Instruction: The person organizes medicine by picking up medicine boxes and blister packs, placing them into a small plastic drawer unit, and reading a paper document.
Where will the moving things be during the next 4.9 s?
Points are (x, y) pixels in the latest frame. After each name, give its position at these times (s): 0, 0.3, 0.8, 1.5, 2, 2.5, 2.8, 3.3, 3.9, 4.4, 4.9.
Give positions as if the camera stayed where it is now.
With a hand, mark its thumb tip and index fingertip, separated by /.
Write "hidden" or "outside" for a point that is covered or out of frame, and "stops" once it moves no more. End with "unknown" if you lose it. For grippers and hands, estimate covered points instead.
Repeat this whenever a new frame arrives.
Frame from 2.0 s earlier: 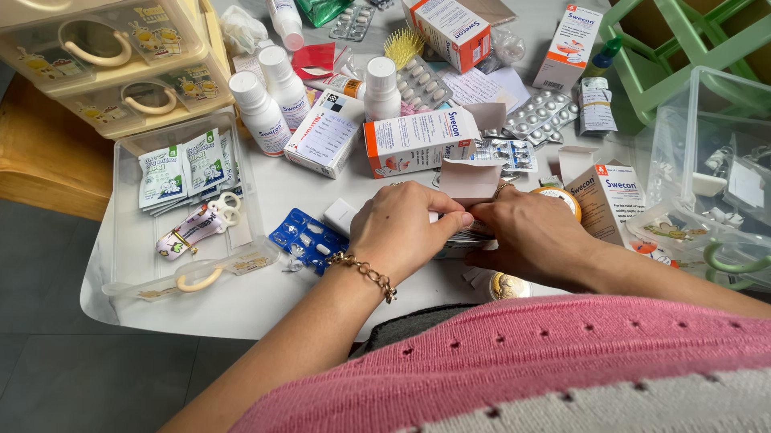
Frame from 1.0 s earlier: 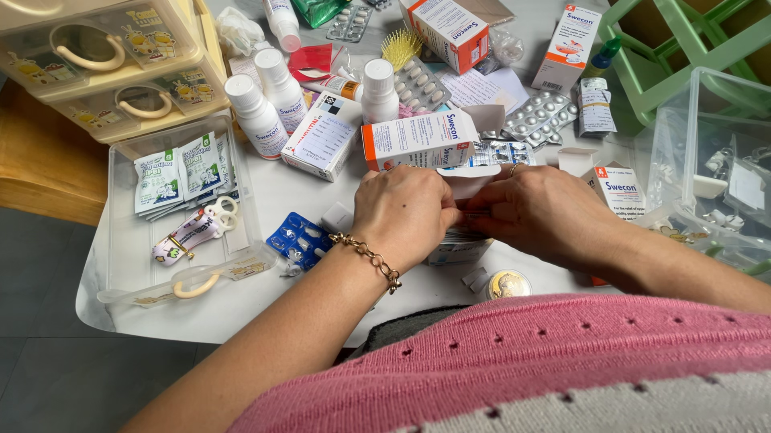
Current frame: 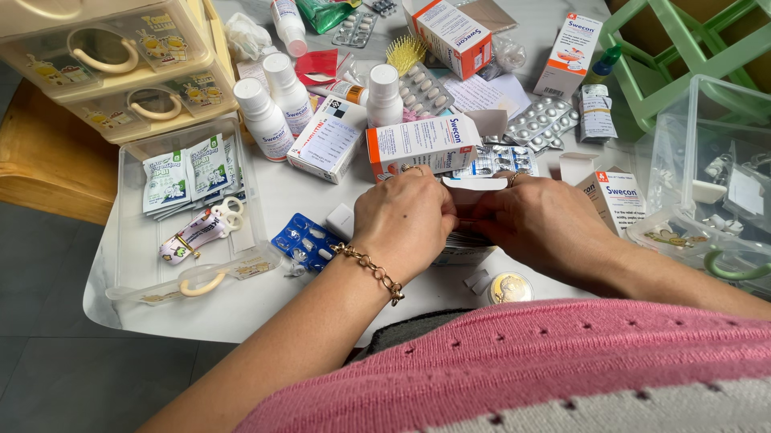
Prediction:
left hand: (449, 221)/(442, 224) (439, 218)/(443, 222) (460, 244)/(442, 221) (454, 231)/(445, 224) (456, 242)/(443, 231) (457, 246)/(443, 235) (441, 268)/(441, 233) (431, 245)/(437, 239) (454, 253)/(454, 214) (464, 223)/(448, 173) (453, 215)/(455, 197)
right hand: (477, 229)/(468, 217) (469, 233)/(468, 219) (477, 232)/(486, 231) (471, 238)/(467, 224) (469, 235)/(470, 226) (465, 271)/(468, 231) (482, 274)/(476, 236) (474, 273)/(482, 248) (465, 256)/(462, 208) (491, 217)/(494, 197) (481, 210)/(472, 196)

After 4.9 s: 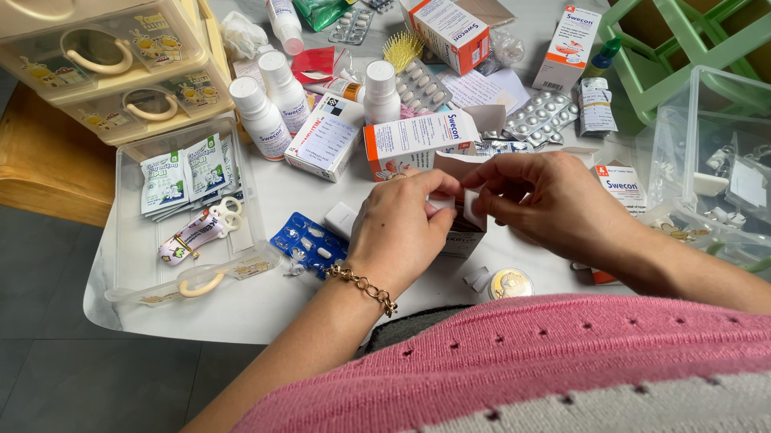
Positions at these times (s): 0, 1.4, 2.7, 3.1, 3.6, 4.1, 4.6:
left hand: (450, 210)/(453, 193) (454, 217)/(432, 183) (436, 228)/(434, 211) (432, 230)/(429, 217) (436, 237)/(430, 225) (452, 222)/(449, 199) (461, 237)/(443, 192)
right hand: (478, 205)/(470, 192) (483, 201)/(478, 195) (470, 225)/(471, 216) (469, 225)/(472, 216) (469, 224)/(474, 218) (468, 225)/(470, 193) (467, 207)/(471, 194)

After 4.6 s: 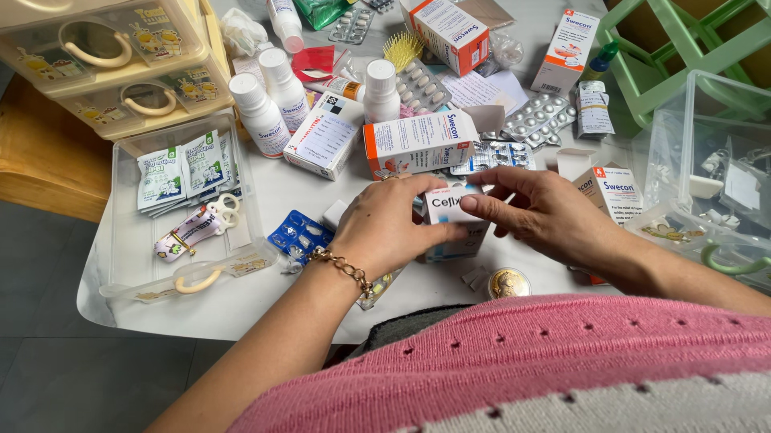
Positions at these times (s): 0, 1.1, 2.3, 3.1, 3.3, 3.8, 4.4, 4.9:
white and blue Cefixime box: (455, 219) (458, 186) (470, 156) (473, 153) (468, 156) (467, 158) (470, 165) (463, 156)
left hand: (461, 237)/(443, 193) (468, 153)/(440, 174) (483, 143)/(441, 132) (484, 146)/(441, 118) (447, 121)/(475, 147) (473, 135)/(454, 128) (437, 103)/(462, 121) (476, 135)/(444, 125)
right hand: (466, 207)/(470, 194) (462, 241)/(456, 146) (475, 211)/(476, 123) (494, 178)/(480, 146) (483, 194)/(480, 116) (474, 190)/(459, 145) (481, 209)/(472, 127) (480, 185)/(468, 142)

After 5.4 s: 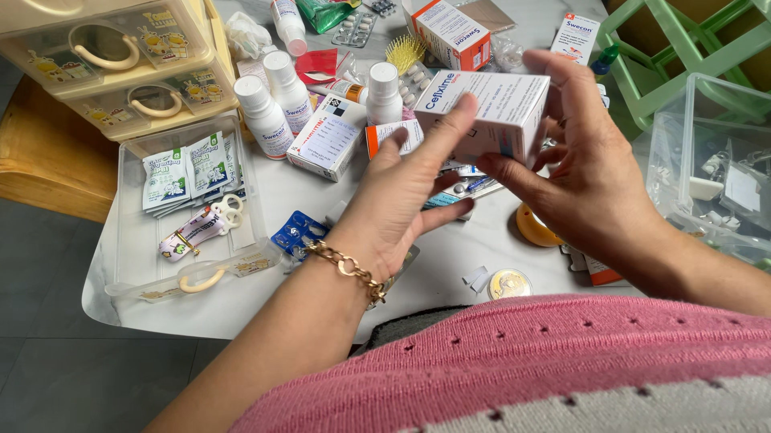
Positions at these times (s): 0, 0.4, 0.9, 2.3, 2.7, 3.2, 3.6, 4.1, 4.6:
white and blue Cefixime box: (482, 115) (407, 135) (383, 151) (475, 156) (458, 168) (449, 173) (433, 167) (194, 190) (162, 239)
bundled patterned strap with white rings: (199, 231) (199, 231) (199, 231) (199, 231) (215, 196) (229, 166) (409, 214) stops
left hand: (461, 118)/(448, 124) (371, 103)/(403, 110) (352, 128)/(366, 125) (410, 164)/(404, 160) (268, 163)/(262, 152) (254, 184)/(240, 183) (373, 148)/(379, 160) (185, 174)/(171, 161) (185, 231)/(119, 182)
right hand: (482, 164)/(521, 60) (497, 154)/(498, 101) (511, 156)/(500, 134) (498, 168)/(501, 127) (479, 184)/(475, 137) (470, 178)/(458, 161) (451, 171)/(451, 144) (373, 173)/(378, 144) (354, 167)/(360, 153)

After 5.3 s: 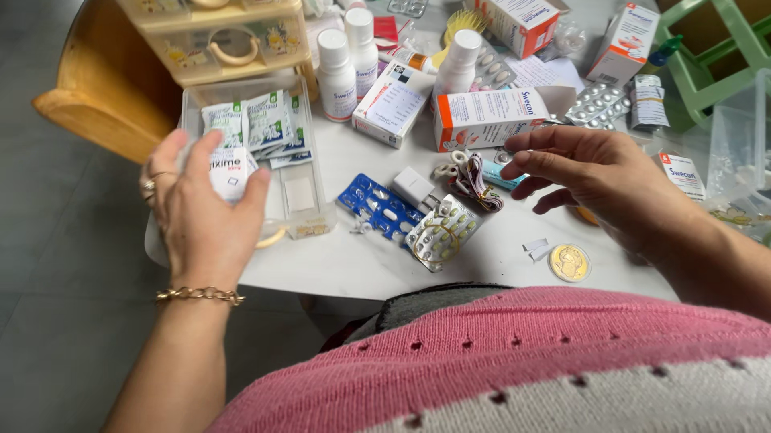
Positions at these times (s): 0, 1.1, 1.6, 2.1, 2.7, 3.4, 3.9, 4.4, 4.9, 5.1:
white and blue Cefixime box: (231, 178) (353, 157) stops
silver blister packs of yellow pills: (442, 232) (442, 232) (442, 232) (455, 225) (498, 151) (445, 150) (297, 190) (312, 183) (323, 186) (323, 186)
blue blister pack: (379, 208) (379, 208) (379, 208) (379, 208) (379, 208) (379, 208) (379, 208) (379, 208) (407, 210) (413, 196)
silver blister pack with blue print: (530, 132) (530, 132) (560, 138) (563, 144) hidden hidden hidden hidden (624, 121) (624, 121)
left hand: (264, 181)/(217, 140) (363, 196)/(330, 141) (364, 196)/(340, 148) (468, 252)/(452, 211) (477, 153)/(481, 157) (433, 146)/(412, 127) (288, 189)/(267, 176) (306, 177)/(290, 149) (401, 226)/(408, 186) (411, 207)/(416, 184)
right hand: (525, 155)/(507, 152) (590, 129)/(588, 113) (569, 168)/(565, 128) (555, 169)/(554, 147) (542, 130)/(527, 148) (529, 175)/(523, 137) (553, 146)/(541, 125) (547, 161)/(535, 153) (550, 169)/(533, 162) (549, 174)/(532, 167)

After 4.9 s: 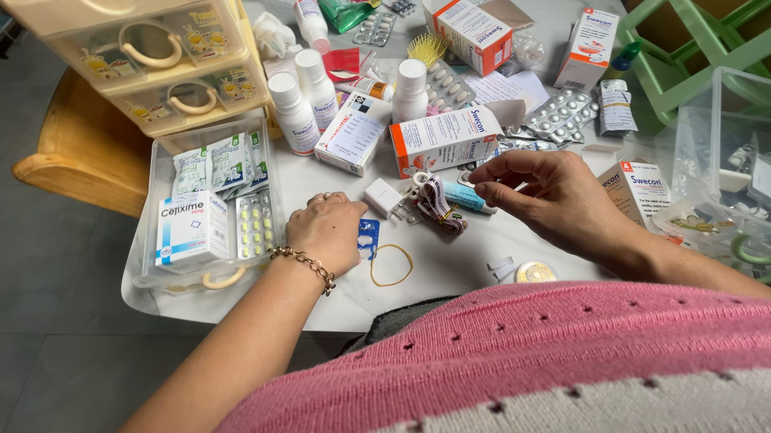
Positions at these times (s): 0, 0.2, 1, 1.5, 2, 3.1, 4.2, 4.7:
blue blister pack: (363, 237) (362, 224) (431, 151) (400, 159) (247, 188) (247, 214) (273, 213) (276, 214)
clear plastic drawer with cream handle: (214, 204) (214, 204) (214, 204) (214, 204) (214, 204) (214, 204) (231, 216) (235, 220)
left hand: (357, 253)/(364, 213) (362, 235)/(366, 211) (404, 147)/(408, 134) (385, 143)/(384, 138) (252, 204)/(239, 193) (255, 224)/(216, 196) (279, 223)/(271, 208) (286, 218)/(280, 231)
right hand: (483, 190)/(471, 183) (483, 196)/(470, 189) (471, 181)/(461, 189) (472, 178)/(453, 184) (468, 168)/(452, 175) (475, 175)/(457, 182) (473, 181)/(456, 189) (476, 184)/(460, 193)

